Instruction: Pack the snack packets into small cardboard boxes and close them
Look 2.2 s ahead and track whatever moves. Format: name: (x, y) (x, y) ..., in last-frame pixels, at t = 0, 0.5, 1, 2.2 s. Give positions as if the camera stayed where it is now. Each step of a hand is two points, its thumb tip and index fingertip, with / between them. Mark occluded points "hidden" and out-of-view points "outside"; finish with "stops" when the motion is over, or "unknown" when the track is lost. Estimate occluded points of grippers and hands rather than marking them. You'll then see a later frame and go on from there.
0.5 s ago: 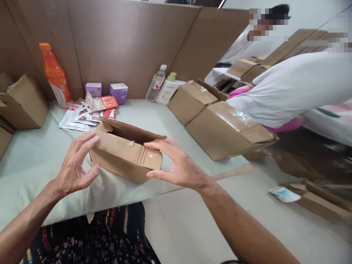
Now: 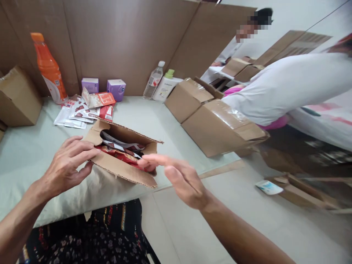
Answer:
small cardboard box: (122, 153) (123, 155) (117, 158) (79, 161)
bunch of white sachets: (121, 145) (113, 145) (132, 109) (61, 104)
left hand: (90, 156)/(102, 153) (90, 163)/(99, 164) (89, 161)/(98, 164) (53, 174)/(62, 176)
right hand: (162, 170)/(140, 157) (126, 150)/(123, 153) (166, 117)/(160, 118) (111, 124)/(105, 127)

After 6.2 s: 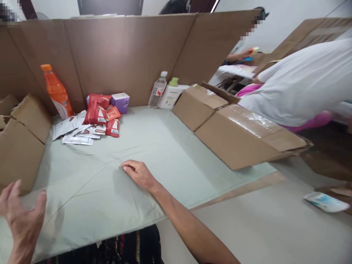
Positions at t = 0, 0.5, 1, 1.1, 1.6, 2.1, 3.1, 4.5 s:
white sachet: hidden hidden hidden hidden (78, 135) (76, 135) (88, 143) (86, 146)
left hand: (45, 191)/(18, 176) (49, 185)/(33, 171) (57, 172)/(47, 160) (64, 167)/(56, 155) (78, 136)/(74, 132) (77, 140)/(73, 136) (97, 148)/(95, 144) unknown

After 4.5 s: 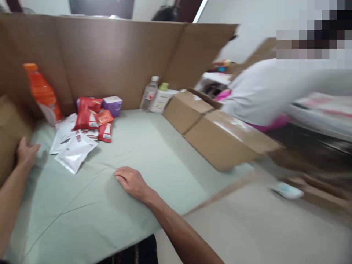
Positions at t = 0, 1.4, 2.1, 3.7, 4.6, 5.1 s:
taped cardboard box: (228, 139) hidden (120, 205) (122, 213) (126, 201) (128, 198)
clear and red cracker packet: hidden hidden (129, 182) (129, 182) (120, 186) (118, 189)

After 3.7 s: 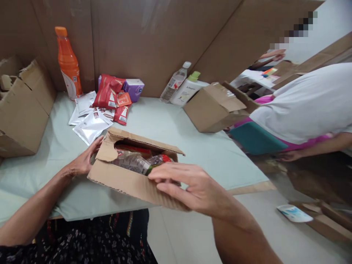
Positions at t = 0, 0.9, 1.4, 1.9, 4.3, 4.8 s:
clear and red cracker packet: (139, 161) (130, 158) (130, 157) (145, 140) (185, 119) (176, 129)
left hand: (105, 172)/(106, 135) (106, 172)/(109, 136) (106, 173)/(110, 137) (109, 174)/(112, 139) (95, 179)/(103, 144) (93, 179)/(102, 150)
right hand: (156, 182)/(146, 181) (141, 160)/(133, 145) (151, 152)/(145, 158) (179, 142)/(178, 144) (207, 116)/(207, 117) (192, 127)/(192, 129)

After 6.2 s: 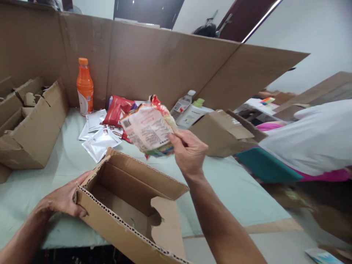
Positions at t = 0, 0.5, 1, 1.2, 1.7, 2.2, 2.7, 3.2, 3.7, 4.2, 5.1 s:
taped cardboard box: (132, 209) (133, 208) (133, 209) (131, 205) (134, 218) (136, 215) (137, 214) stops
clear and red cracker packet: (150, 128) (118, 134) (118, 135) (118, 134) (121, 137) (122, 140) stops
left hand: (84, 217)/(102, 174) (85, 222)/(102, 173) (85, 217)/(101, 173) (87, 214)/(100, 171) (94, 204)/(104, 184) (95, 204)/(106, 187) (95, 210)/(102, 189) stops
right hand: (169, 134)/(164, 133) (116, 155)/(113, 154) (120, 152)/(115, 154) (121, 150)/(117, 151) (129, 150)/(125, 149) (140, 146)/(135, 145) (138, 147)/(134, 146) (136, 147)/(132, 146) (137, 147)/(133, 144) (139, 145)/(137, 142) (138, 141)/(136, 137)

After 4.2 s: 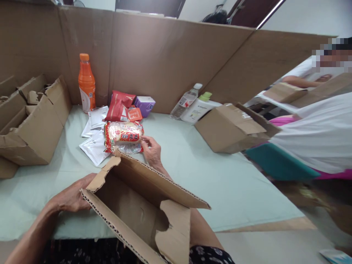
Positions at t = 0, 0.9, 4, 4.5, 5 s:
taped cardboard box: (140, 209) (141, 209) hidden (142, 216) (124, 225)
right hand: (142, 141)/(139, 138) (141, 138)/(139, 134) (145, 165)/(131, 169) unknown

